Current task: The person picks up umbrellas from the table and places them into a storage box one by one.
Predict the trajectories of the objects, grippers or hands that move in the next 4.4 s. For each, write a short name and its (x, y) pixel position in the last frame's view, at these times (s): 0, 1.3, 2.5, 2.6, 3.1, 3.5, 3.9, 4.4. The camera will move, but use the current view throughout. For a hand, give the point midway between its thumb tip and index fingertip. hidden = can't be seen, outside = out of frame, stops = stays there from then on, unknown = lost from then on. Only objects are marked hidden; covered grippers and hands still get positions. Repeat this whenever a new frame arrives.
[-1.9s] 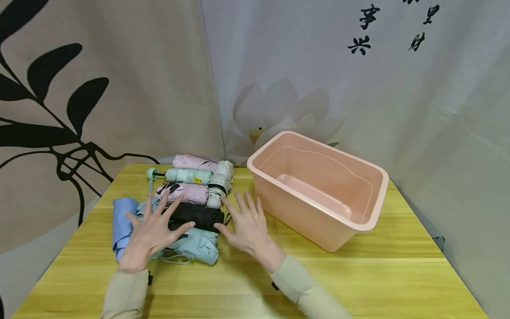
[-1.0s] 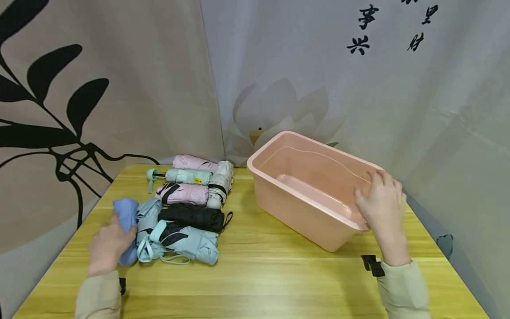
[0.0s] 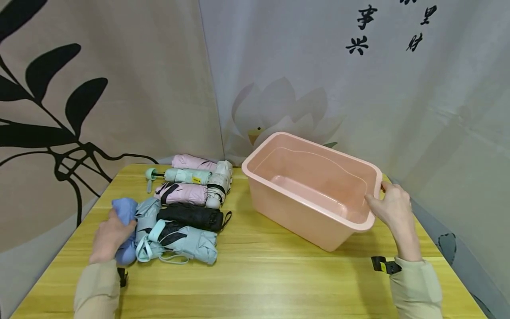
pink plastic storage box: (312, 188) (288, 207) stops
periwinkle blue folded umbrella: (124, 230) (120, 226) (150, 172) (154, 170) (195, 156) (224, 155) (250, 156) (274, 160)
left hand: (118, 213) (115, 212) (157, 173) (163, 172) (203, 162) (230, 161) (255, 160) (274, 163)
right hand: (367, 192) (340, 184) stops

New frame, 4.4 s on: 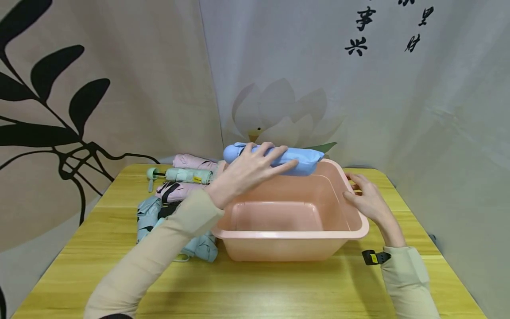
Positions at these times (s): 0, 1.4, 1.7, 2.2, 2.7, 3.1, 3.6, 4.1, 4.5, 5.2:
periwinkle blue folded umbrella: (274, 159) (299, 176) (301, 179) (300, 179) (299, 185) (298, 191) (297, 194) (293, 196) (283, 211) (283, 211)
left hand: (274, 162) (300, 182) (301, 185) (301, 186) (301, 191) (299, 200) (295, 202) (292, 202) (294, 197) (293, 170)

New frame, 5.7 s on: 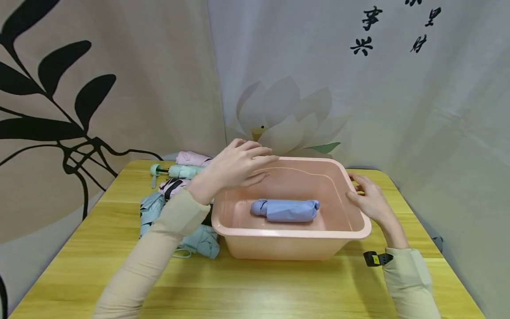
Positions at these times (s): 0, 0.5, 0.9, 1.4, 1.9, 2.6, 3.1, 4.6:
light teal folded umbrella with black lining: (193, 239) (193, 239) (193, 239) (193, 239) (193, 239) (188, 238) (185, 231) (165, 198)
left hand: (269, 166) (224, 184) (202, 210) (199, 239) (197, 246) (196, 244) (195, 236) (177, 202)

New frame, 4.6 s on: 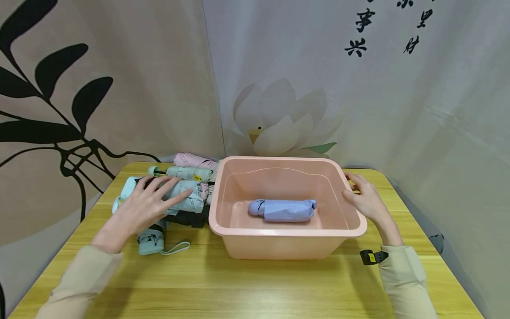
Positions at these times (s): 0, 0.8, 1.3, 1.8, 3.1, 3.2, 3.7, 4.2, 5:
light teal folded umbrella with black lining: (162, 195) (179, 178) (192, 173) (207, 171) (248, 172) (252, 171) (267, 172) (280, 177) (291, 184)
left hand: (175, 202) (192, 184) (206, 182) (218, 181) (261, 175) (263, 175) (279, 185) (287, 187) (302, 187)

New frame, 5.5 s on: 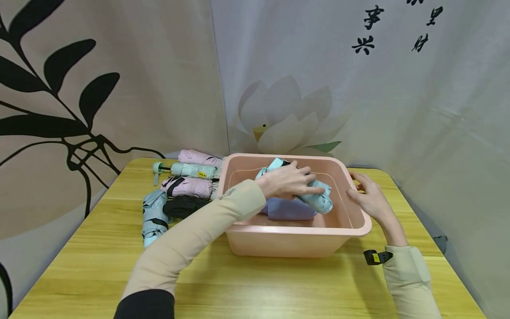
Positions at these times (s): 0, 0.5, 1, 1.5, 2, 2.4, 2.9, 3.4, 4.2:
light teal folded umbrella with black lining: (298, 187) (297, 190) (299, 191) (298, 192) (297, 192) (293, 196) (289, 196) stops
left hand: (305, 193) (304, 197) (304, 197) (303, 198) (302, 197) (305, 188) (309, 184) (291, 177) (218, 173)

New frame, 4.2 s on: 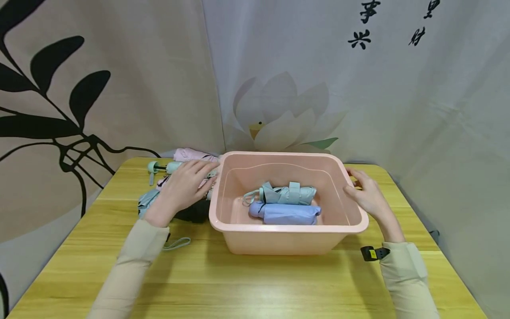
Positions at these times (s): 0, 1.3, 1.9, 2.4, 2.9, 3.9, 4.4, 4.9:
black folded umbrella: (192, 211) (189, 210) (189, 209) (189, 208) (184, 203) (178, 192) (174, 181) (178, 172)
left hand: (213, 172) (200, 213) (200, 212) (200, 209) (196, 204) (187, 194) (184, 184) (187, 174)

